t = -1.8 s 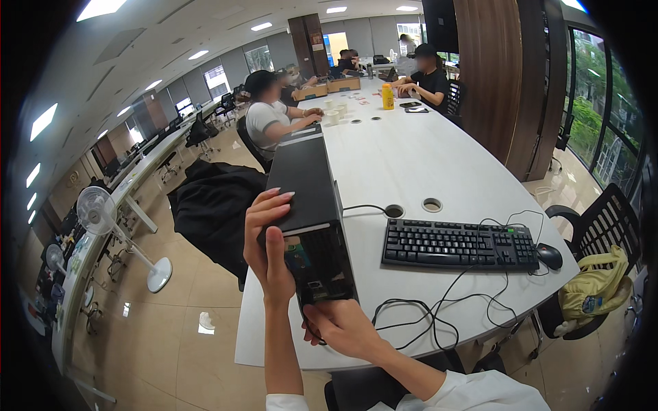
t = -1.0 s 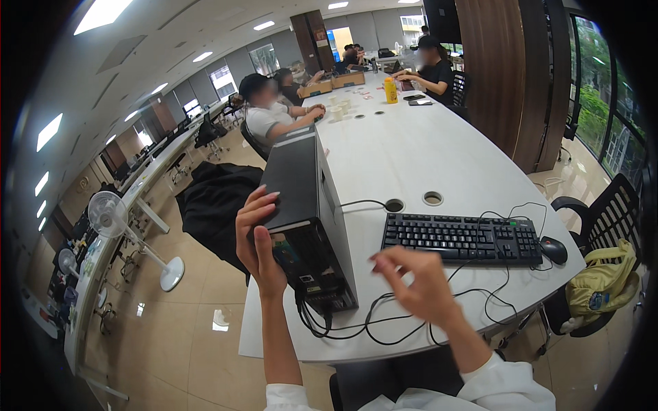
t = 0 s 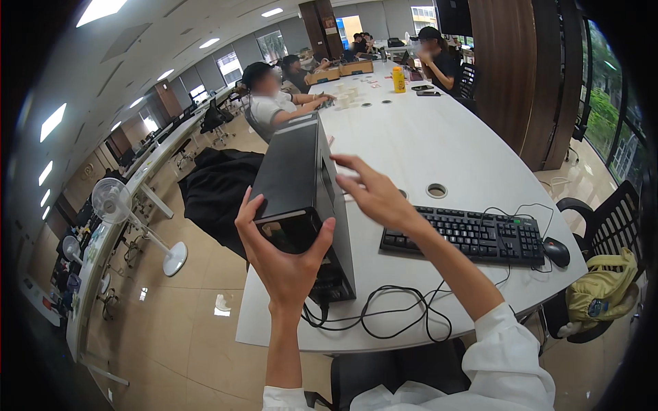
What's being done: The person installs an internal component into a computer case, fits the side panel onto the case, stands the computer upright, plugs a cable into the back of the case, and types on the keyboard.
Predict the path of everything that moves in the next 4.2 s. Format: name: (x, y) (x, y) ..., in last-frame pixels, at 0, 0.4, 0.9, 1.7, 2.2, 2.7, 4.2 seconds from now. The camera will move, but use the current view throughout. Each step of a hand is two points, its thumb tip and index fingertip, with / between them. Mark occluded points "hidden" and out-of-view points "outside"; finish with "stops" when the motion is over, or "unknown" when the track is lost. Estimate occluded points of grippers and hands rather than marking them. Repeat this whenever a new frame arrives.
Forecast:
black computer case: (306, 202) (301, 205) (298, 209) (299, 200) (309, 201) (337, 205) (324, 219)
black keyboard: (462, 236) (462, 236) (462, 236) (462, 236) (462, 236) (462, 236) (453, 221)
left hand: (334, 223)/(264, 197) (335, 221)/(264, 194) (336, 225)/(263, 193) (348, 238)/(238, 220) (328, 247)/(230, 219) (314, 262)/(223, 207) (387, 323)/(380, 308)
right hand: (337, 178)/(335, 157) (312, 132)/(320, 121) (308, 138)/(310, 123) (321, 120)/(331, 119) (339, 115)/(329, 133) (376, 133)/(376, 133) (460, 252)/(421, 193)

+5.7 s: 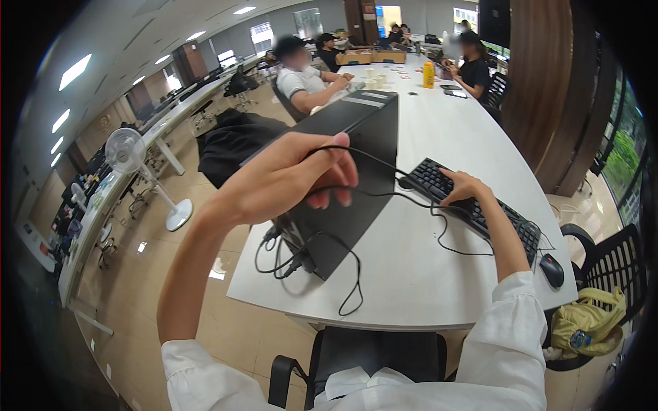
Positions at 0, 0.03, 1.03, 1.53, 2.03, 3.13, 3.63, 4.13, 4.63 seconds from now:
bunch of black cables: (355, 173) (353, 172) (378, 152) (406, 176) (420, 145) (417, 152) (364, 116) (339, 103) (358, 93)
left hand: (347, 151)/(346, 190) (347, 146)/(350, 185) (352, 132)/(351, 147) (374, 246)/(371, 225) (278, 242)/(283, 214) (339, 256)/(355, 199) (242, 189)/(253, 145) (243, 157)/(261, 134) (287, 153)/(293, 138)
right hand: (444, 210)/(444, 171) (446, 210)/(446, 171) (397, 198)/(366, 196) (445, 204)/(421, 172) (456, 153)/(448, 127) (502, 127)/(510, 90) (412, 132)/(412, 122) (383, 103)/(396, 100) (376, 89)/(386, 95)

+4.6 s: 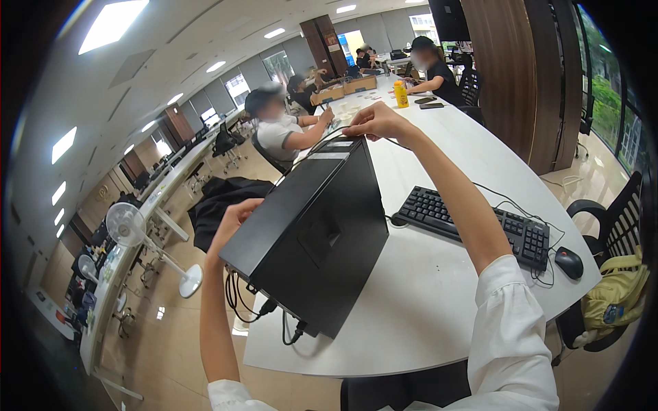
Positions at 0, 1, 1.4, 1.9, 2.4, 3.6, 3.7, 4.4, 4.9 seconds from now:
black computer case: (314, 234) (309, 236) (318, 241) (331, 260) (315, 272) (272, 252) (273, 250) (267, 256) (266, 254)
bunch of black cables: (319, 144) (358, 192) stops
left hand: (263, 223)/(267, 205) (299, 297)/(244, 289) (283, 277)/(239, 275) (247, 246)/(229, 239) (236, 232)/(240, 218) (261, 205)/(273, 198) (259, 205)/(271, 198) (197, 279)/(231, 254) (194, 280)/(223, 260)
right hand: (338, 133)/(350, 135) (343, 122)/(320, 138) (370, 134)/(343, 140) (452, 187)/(409, 166) (360, 342)/(375, 265) (253, 329)/(249, 286) (254, 325)/(251, 282) (239, 325)/(230, 291) (252, 321)/(232, 288)

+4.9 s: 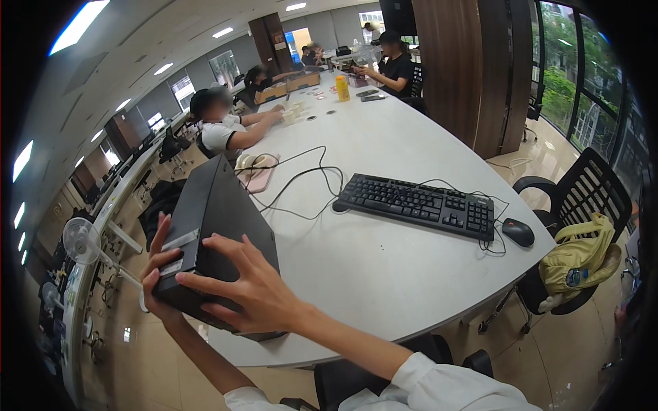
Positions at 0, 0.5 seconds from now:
left hand: (154, 273)/(179, 251) (153, 276)/(176, 265)
right hand: (211, 307)/(188, 272) (332, 290)/(303, 256)

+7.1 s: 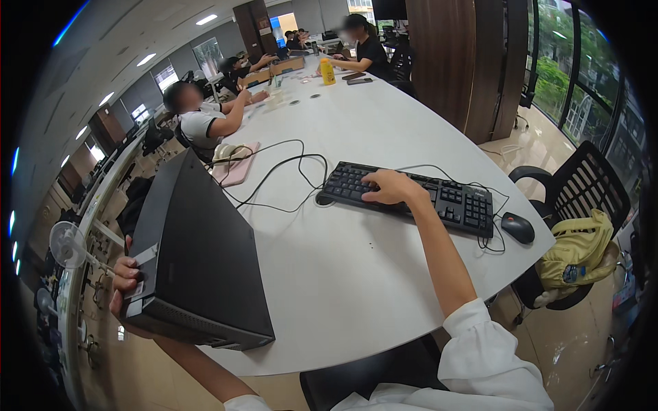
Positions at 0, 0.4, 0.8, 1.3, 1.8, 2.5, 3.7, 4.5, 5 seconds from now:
black keyboard: (409, 198) (411, 196) (401, 223) (400, 237) stops
left hand: (119, 299)/(129, 286) (121, 299)/(133, 289) (114, 291)/(108, 255) (371, 285)/(366, 261) (378, 267)/(368, 242) (379, 266)/(369, 238) unknown
right hand: (372, 196)/(371, 180) (379, 180)/(388, 163) (366, 222)/(366, 198) (362, 239)/(361, 218) (362, 242)/(356, 232) (429, 190)/(427, 185) (401, 207)/(408, 210) stops

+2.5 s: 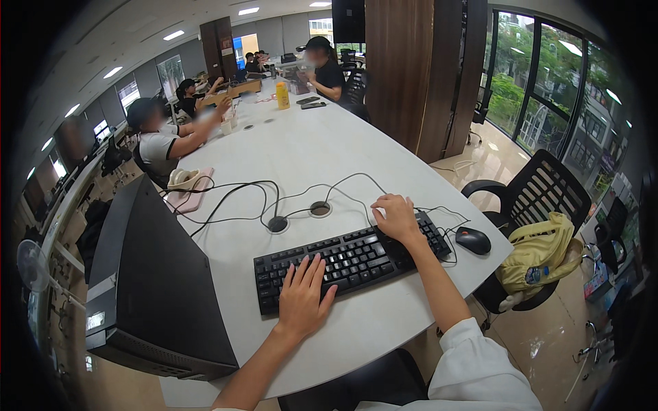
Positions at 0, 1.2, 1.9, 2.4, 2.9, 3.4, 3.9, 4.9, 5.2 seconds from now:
right hand: (378, 212)/(376, 206) (351, 229)/(358, 232) (350, 229)/(358, 232) (349, 230)/(356, 232) (343, 230)/(351, 232) stops

